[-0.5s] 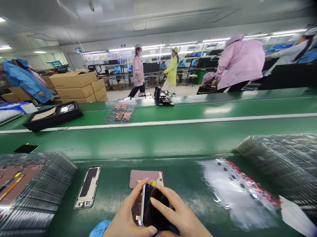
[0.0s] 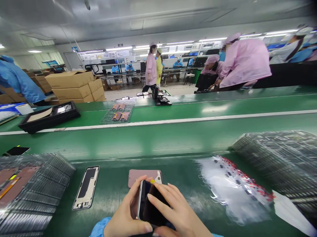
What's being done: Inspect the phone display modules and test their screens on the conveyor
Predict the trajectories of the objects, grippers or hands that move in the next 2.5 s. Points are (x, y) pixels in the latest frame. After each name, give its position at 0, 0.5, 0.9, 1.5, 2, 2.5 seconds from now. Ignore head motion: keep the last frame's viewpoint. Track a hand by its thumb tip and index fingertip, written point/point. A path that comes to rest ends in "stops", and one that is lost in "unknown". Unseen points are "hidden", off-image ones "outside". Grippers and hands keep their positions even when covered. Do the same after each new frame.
black-screen phone assembly: (153, 204) (147, 194) (155, 182) (156, 183) (156, 176) (156, 175)
left hand: (148, 234)/(146, 179) (133, 164)/(144, 164) (138, 170)/(151, 171) (147, 192)/(142, 198) (152, 199)/(145, 207) (150, 196)/(144, 207)
right hand: (152, 232)/(148, 197) (162, 199)/(149, 201) (166, 192)/(157, 189) (171, 195)/(158, 191) (167, 196)/(158, 187) (169, 194)/(158, 188)

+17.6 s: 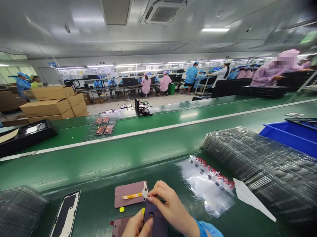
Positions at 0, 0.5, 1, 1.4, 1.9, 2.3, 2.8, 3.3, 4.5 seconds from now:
pink-backed display module with orange cable: (155, 217) (152, 214) (142, 206) (137, 202) (132, 207) (126, 198) (128, 199) (130, 197) (130, 197)
pink-backed display module with orange cable: hidden hidden hidden hidden outside outside outside outside (139, 230)
clear protective film: hidden hidden (157, 220) (203, 174) (197, 177) hidden hidden hidden hidden
right hand: (149, 195)/(147, 197) (150, 218)/(144, 218) (156, 236)/(155, 231) (208, 157)/(207, 161) (191, 168)/(192, 166) (139, 211)/(137, 201) (141, 207)/(130, 194) outside (143, 221)/(137, 224)

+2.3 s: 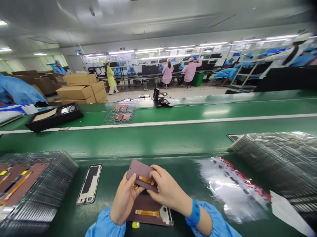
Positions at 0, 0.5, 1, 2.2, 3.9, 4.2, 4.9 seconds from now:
pink-backed display module with orange cable: (150, 211) (150, 211) (147, 212) (154, 205) (153, 197) (147, 190) (168, 180)
left hand: (136, 173)/(136, 167) (124, 191)/(126, 191) (123, 183)/(124, 183) (154, 194)/(155, 196) (146, 173)/(149, 175) (142, 172)/(143, 169) (163, 163)/(161, 163)
right hand: (152, 190)/(151, 182) (153, 188)/(144, 175) (149, 224)/(148, 211) (158, 199)/(152, 200) unknown

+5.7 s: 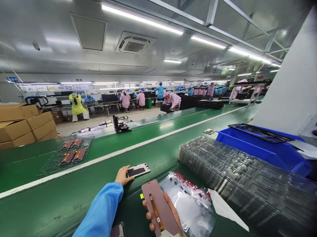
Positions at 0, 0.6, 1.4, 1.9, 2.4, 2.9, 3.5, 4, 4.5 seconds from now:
pink-backed display module with orange cable: (160, 212) (155, 227) outside outside outside outside outside outside outside
black and silver phone frame: (138, 170) outside outside outside outside outside outside outside outside
left hand: (134, 176)/(131, 167) outside/(83, 211) outside outside outside outside outside outside outside
right hand: (165, 193)/(147, 203) (160, 214)/(151, 198) outside outside outside outside outside outside outside

